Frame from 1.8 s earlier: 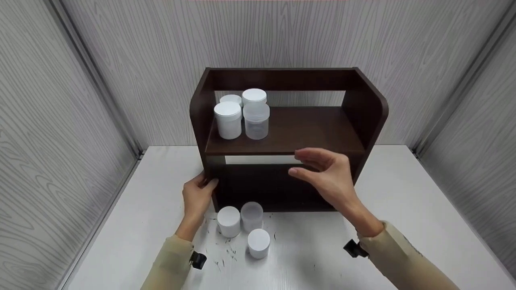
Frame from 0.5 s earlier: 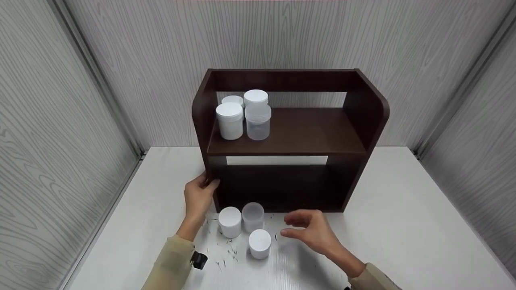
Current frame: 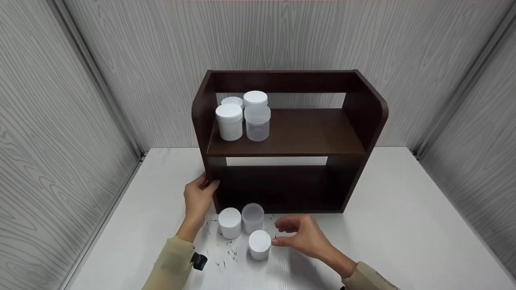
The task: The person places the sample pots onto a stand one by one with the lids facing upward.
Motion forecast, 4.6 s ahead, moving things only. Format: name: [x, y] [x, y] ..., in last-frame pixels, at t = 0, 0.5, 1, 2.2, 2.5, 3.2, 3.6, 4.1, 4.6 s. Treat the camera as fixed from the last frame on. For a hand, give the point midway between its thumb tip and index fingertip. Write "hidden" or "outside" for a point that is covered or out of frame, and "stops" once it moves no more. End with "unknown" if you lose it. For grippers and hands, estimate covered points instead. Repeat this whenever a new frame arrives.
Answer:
small white lidded pot: [260, 245] [260, 245] [260, 245] [267, 242] [271, 240] stops
right hand: [270, 230] [262, 233] [259, 235] [264, 236] [270, 232] stops

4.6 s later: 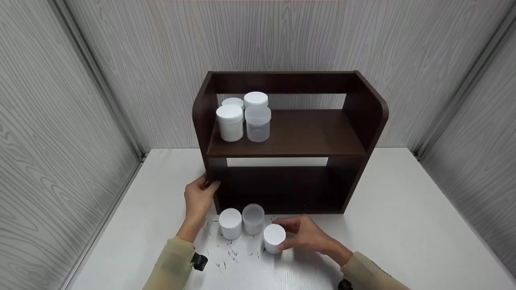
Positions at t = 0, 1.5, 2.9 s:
small white lidded pot: [274, 239] [287, 217] [300, 171]
right hand: [272, 231] [285, 208] [299, 162]

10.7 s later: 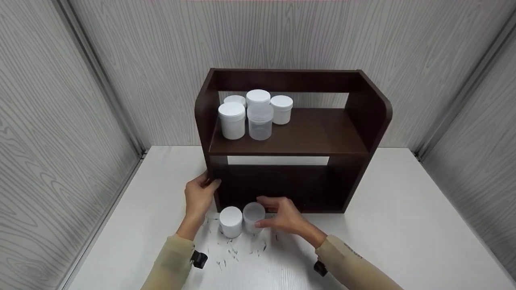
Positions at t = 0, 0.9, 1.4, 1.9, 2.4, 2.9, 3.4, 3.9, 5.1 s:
translucent plastic pot: [254, 217] [261, 222] [264, 225] [272, 233] [278, 238] [277, 238] [279, 238] [284, 240] [299, 212]
right hand: [253, 207] [258, 213] [263, 216] [270, 224] [277, 228] [276, 228] [278, 229] [283, 229] [298, 203]

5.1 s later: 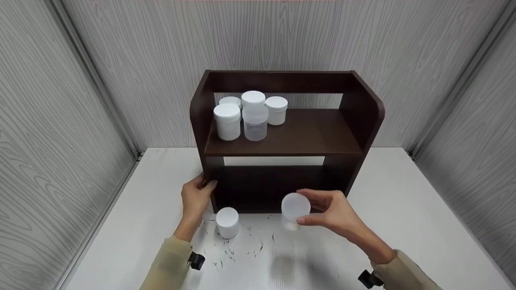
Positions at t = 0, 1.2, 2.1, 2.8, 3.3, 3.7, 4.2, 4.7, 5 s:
translucent plastic pot: [294, 211] [297, 149] [286, 125] [282, 122] stops
right hand: [294, 203] [296, 140] [285, 112] [280, 109] [280, 107] [280, 107] [286, 108] [302, 122] [309, 140]

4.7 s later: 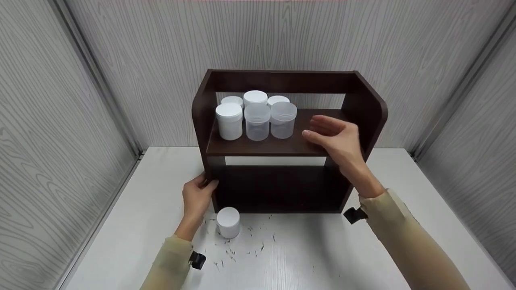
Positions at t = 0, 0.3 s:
right hand: [304, 122] [311, 140]

